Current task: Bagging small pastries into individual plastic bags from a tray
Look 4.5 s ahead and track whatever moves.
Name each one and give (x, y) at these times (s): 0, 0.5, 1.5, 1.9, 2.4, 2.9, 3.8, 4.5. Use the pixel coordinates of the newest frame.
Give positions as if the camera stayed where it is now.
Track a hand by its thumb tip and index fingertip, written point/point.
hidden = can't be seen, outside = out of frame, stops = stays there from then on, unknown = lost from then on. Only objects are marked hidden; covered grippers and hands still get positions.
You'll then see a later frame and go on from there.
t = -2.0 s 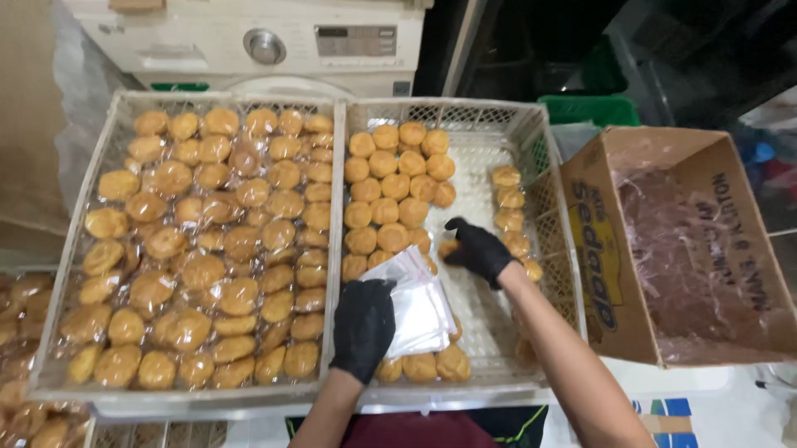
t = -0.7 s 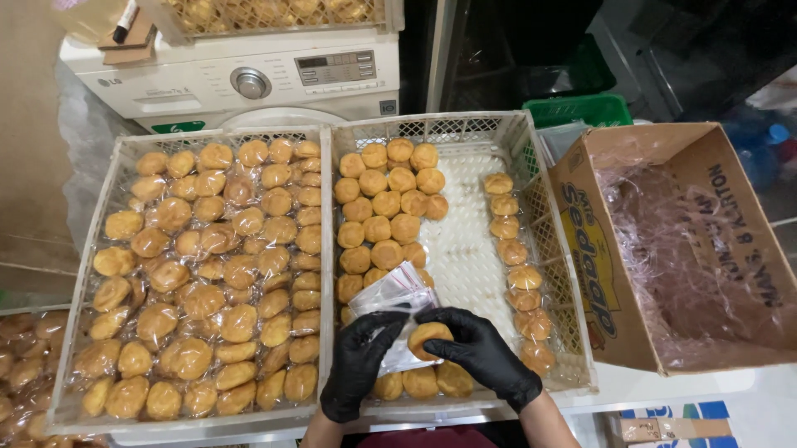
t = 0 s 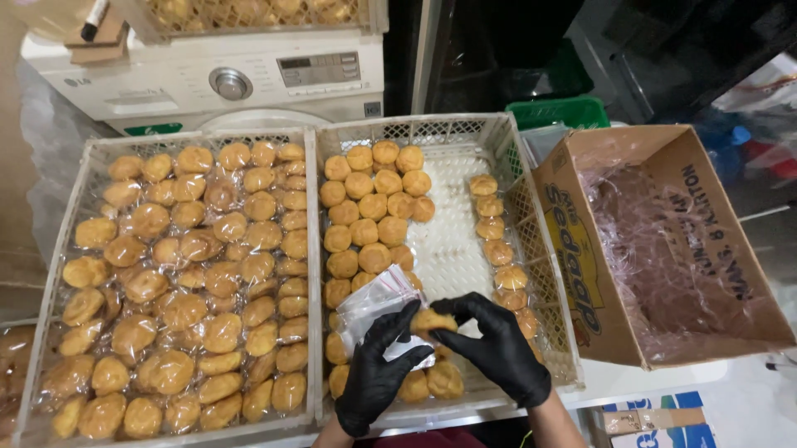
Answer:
round golden pastry: (432, 321) (429, 329) (433, 355) (435, 354) (431, 348) (423, 356) (433, 362) (433, 346)
small clear plastic bag: (411, 333) (415, 338) (422, 359) (423, 360) (423, 353) (420, 356) (435, 357) (433, 344)
left hand: (430, 352)/(414, 302) (431, 355)/(414, 309) (446, 375)/(438, 333) (446, 374)/(437, 328) (450, 361)/(443, 323) (448, 370)/(439, 328) (452, 351)/(448, 317) (424, 329)/(431, 298)
right hand: (433, 336)/(436, 313) (443, 339)/(439, 314) (455, 363)/(443, 348) (442, 362)/(438, 339) (444, 350)/(442, 347) (440, 355)/(430, 355) (454, 320)/(447, 313) (712, 265)/(706, 253)

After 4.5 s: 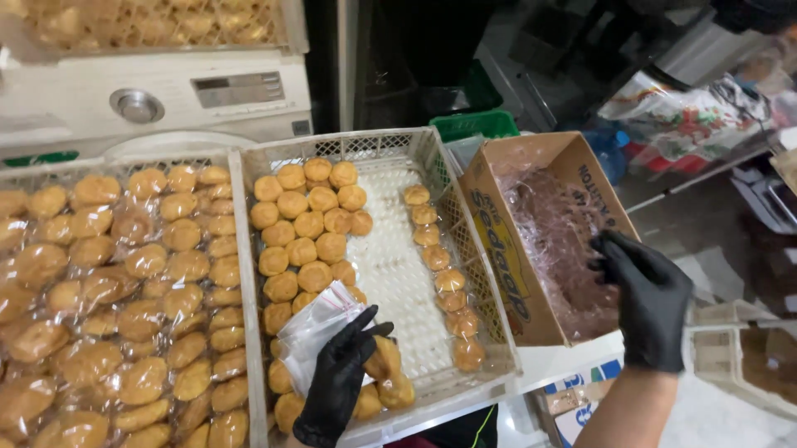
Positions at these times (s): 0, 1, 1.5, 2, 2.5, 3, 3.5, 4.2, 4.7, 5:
round golden pastry: (381, 357) (372, 364) (375, 392) (393, 179) (413, 175) stops
round golden pastry: (360, 223) (360, 223) (360, 223) (360, 223) (354, 219) (344, 353) (380, 322) (384, 362) (392, 361) (385, 357)
small clear plastic bag: (381, 355) (374, 358) (375, 387) (393, 179) (413, 175) stops
small clear plastic bag: hidden hidden hidden hidden hidden hidden (345, 358) (370, 372) (382, 368) (380, 363)
left hand: (370, 341)/(374, 309) (355, 351)/(370, 334) (368, 386)/(354, 389) (335, 325)/(314, 298) (314, 323)/(313, 318) (312, 336)/(316, 328) (338, 356)/(337, 338) (383, 384)/(368, 347) (396, 380)/(386, 341) (391, 376)/(376, 337)
right hand: (608, 245)/(603, 235) (390, 377)/(381, 316) (390, 347)/(384, 353) (395, 179)/(396, 162) (345, 230)/(361, 216) (340, 371)/(329, 338) (374, 333)/(389, 296) (394, 366)/(385, 342) (397, 367)/(392, 349) (399, 368)/(389, 335)

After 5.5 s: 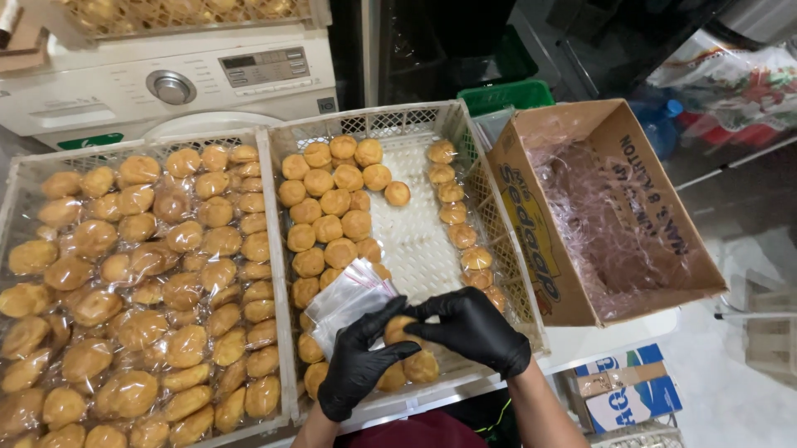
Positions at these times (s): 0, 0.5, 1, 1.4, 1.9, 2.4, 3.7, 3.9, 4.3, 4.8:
round golden pastry: (401, 330) (390, 326) (412, 348) (402, 334) (405, 339) (403, 345) (437, 141) stops
round golden pastry: (396, 193) (396, 193) (396, 193) (396, 193) (396, 193) (396, 193) (384, 203) (372, 231) (380, 299) (381, 326)
small clear plastic bag: (400, 333) (391, 330) (410, 350) (401, 335) (408, 336) (406, 341) (437, 141) stops
small clear plastic bag: hidden hidden hidden hidden hidden hidden hidden hidden (352, 328) (372, 343)
left hand: (414, 346)/(401, 300) (411, 331)/(401, 296) (417, 331)/(418, 298) (397, 315)/(398, 288) (396, 317)/(396, 296) (396, 352)/(375, 336) (331, 314)/(331, 287) (337, 302)/(338, 293) (355, 323)/(354, 321) (389, 344)/(362, 303)
right hand: (407, 330)/(408, 319) (410, 319)/(404, 323) (468, 298)/(475, 276) (634, 220)/(639, 203) (417, 343)/(427, 319) (424, 328)/(414, 298) (377, 219)/(386, 193) (362, 243)/(359, 221) (376, 313)/(375, 282) (391, 337)/(378, 313)

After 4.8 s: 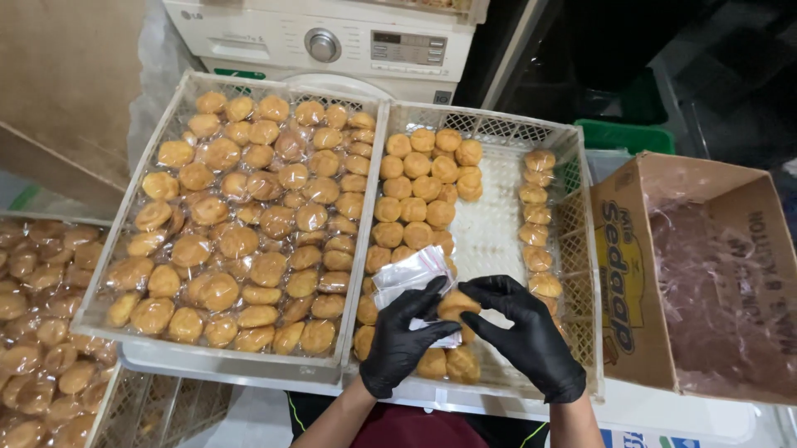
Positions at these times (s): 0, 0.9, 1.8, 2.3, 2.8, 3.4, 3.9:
round golden pastry: (458, 306) (457, 327) (463, 331) (474, 353) (470, 341) (464, 335) (463, 362)
small clear plastic bag: (443, 319) (451, 331) (462, 330) (472, 348) (468, 340) (464, 333) (462, 360)
left hand: (456, 326)/(442, 281) (468, 337)/(467, 307) (475, 329)/(476, 296) (487, 343)/(490, 311) (474, 329)/(485, 301) (469, 311)/(481, 294) (453, 334)/(455, 312)
right hand: (465, 319)/(460, 293) (475, 330)/(470, 318) (478, 302)/(489, 298) (495, 311)/(492, 308) outside/(777, 335) (525, 348)/(526, 339) (493, 342)/(488, 344)

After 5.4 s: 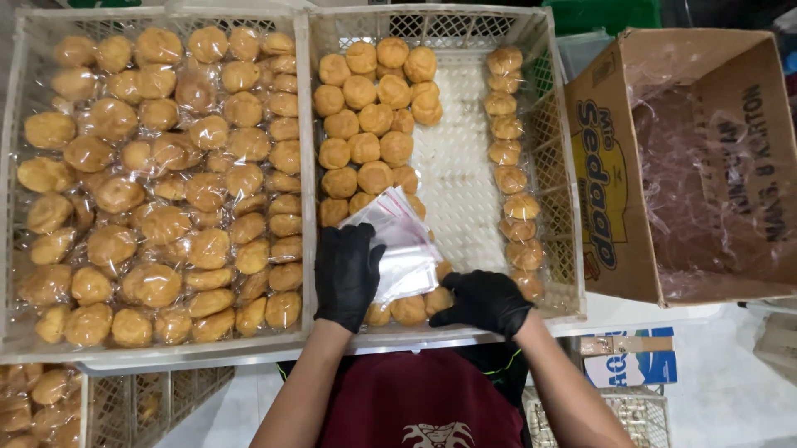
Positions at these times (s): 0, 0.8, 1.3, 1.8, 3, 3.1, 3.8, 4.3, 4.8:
round golden pastry: (438, 300) (412, 258) (457, 245) (438, 261) (443, 319) (444, 322) (413, 284) (425, 302) (430, 295)
small clear plastic bag: hidden hidden (402, 269) (423, 275) (442, 307) (443, 310) (416, 279) (425, 296) (432, 289)
left hand: (382, 244)/(372, 228) (377, 249)/(382, 232) (388, 273)/(391, 253) (424, 281)/(416, 254) (453, 301)/(453, 258) (452, 301)/(457, 261) (397, 258)/(415, 238) (409, 288)/(412, 271) (429, 305)/(421, 275)
right hand: (433, 318)/(445, 288) (403, 279)/(409, 237) (450, 251)/(479, 217) (442, 281)/(450, 244) (453, 266)/(457, 257) (467, 263)/(469, 259) (727, 251)/(696, 242) (443, 300)/(446, 276) (451, 293)/(455, 265)

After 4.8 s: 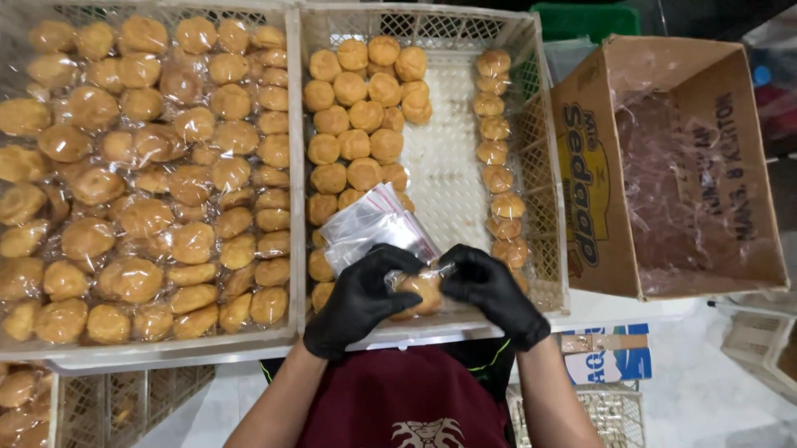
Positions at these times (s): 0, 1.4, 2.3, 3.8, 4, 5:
round golden pastry: (420, 292) (474, 296) hidden hidden hidden hidden
round golden pastry: hidden (460, 239) (440, 241) (420, 273) (424, 283) (418, 294)
small clear plastic bag: (422, 286) (474, 296) hidden hidden hidden hidden
small clear plastic bag: hidden (388, 261) (406, 268) (404, 283) (410, 289) (418, 294)
left hand: (420, 302)/(411, 272) (383, 260)/(386, 251) (394, 272)/(404, 254) (422, 292)/(414, 251) (425, 308)/(425, 265) (438, 302)/(438, 268)
right hand: (440, 291)/(444, 263) (450, 251)/(464, 218) (447, 242)/(459, 232) (436, 287)/(430, 260) (442, 293)/(434, 267) (439, 289)/(461, 305)

